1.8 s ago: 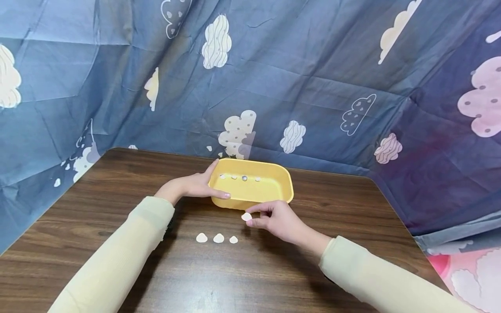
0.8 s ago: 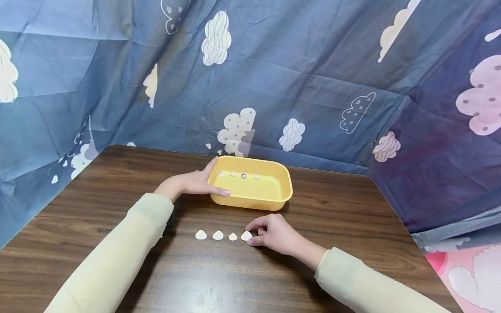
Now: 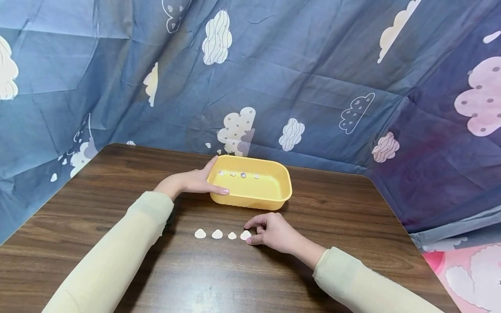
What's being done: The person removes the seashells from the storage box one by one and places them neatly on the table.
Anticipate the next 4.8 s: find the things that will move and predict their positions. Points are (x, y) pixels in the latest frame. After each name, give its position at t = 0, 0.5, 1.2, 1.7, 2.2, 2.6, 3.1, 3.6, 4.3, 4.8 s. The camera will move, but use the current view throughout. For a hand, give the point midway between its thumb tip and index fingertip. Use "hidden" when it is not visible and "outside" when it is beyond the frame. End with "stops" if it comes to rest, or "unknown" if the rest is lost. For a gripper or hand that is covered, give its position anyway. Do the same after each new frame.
white seashell with dark inside: (243, 175) (243, 175) (243, 175) (243, 175) (243, 175) (243, 175) (244, 176) (247, 177) (247, 164) (240, 163)
right hand: (253, 237) (253, 235) (280, 178) (264, 165) (256, 171) (251, 179) (252, 181) (254, 181) (253, 165) (247, 164)

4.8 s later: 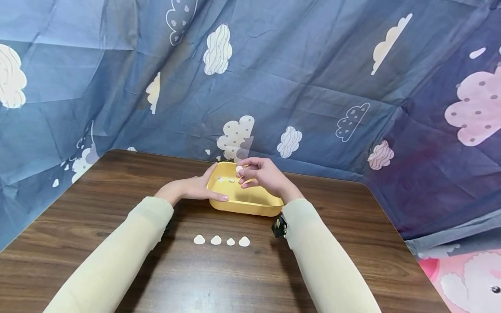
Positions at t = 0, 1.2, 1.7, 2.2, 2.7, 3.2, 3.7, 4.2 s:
white seashell with dark inside: (240, 170) (249, 211) (258, 224) (258, 236) (259, 239) stops
right hand: (246, 170) (254, 214) (263, 227) (263, 238) (263, 242) stops

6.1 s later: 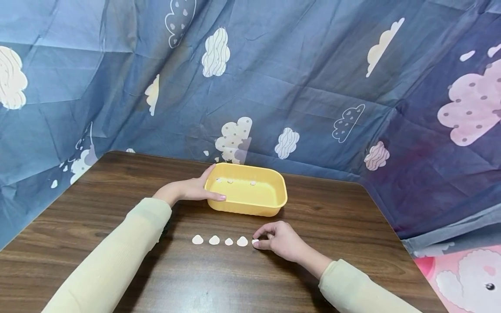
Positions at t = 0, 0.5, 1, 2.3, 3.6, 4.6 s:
right hand: (261, 243) (261, 243) (261, 243) (261, 243) (261, 243) (254, 193)

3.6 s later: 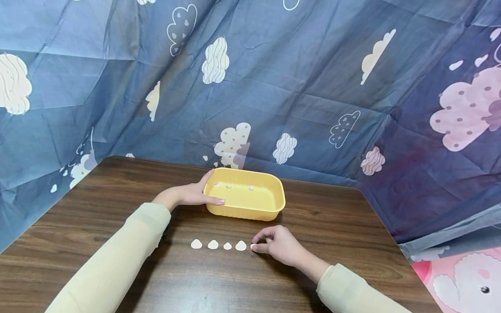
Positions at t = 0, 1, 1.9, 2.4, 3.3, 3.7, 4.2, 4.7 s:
small white seashell: (217, 184) (217, 184) (217, 184) (217, 184) (212, 194) (211, 192) (219, 180) (241, 172)
right hand: (259, 246) (253, 197) (230, 182) (226, 185) (222, 195) (221, 196) (227, 182) (249, 175)

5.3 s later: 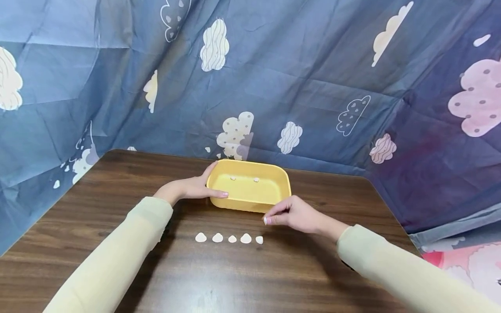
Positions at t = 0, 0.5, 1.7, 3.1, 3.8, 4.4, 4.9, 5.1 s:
small white seashell: (265, 220) (270, 238) stops
right hand: (273, 221) (278, 239) (278, 243) (279, 224) (265, 176) (263, 185) stops

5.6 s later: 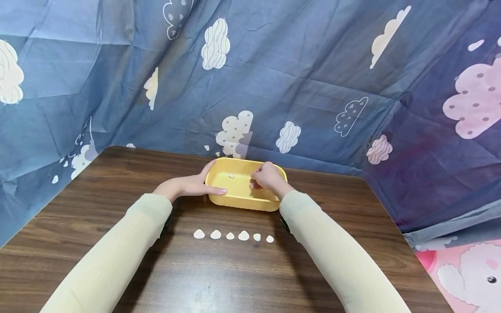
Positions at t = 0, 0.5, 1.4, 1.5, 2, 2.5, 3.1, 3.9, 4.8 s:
small white seashell: (252, 176) (245, 169) (199, 233) (191, 243) (193, 256) stops
right hand: (260, 177) (249, 167) (204, 235) (199, 245) (200, 260) stops

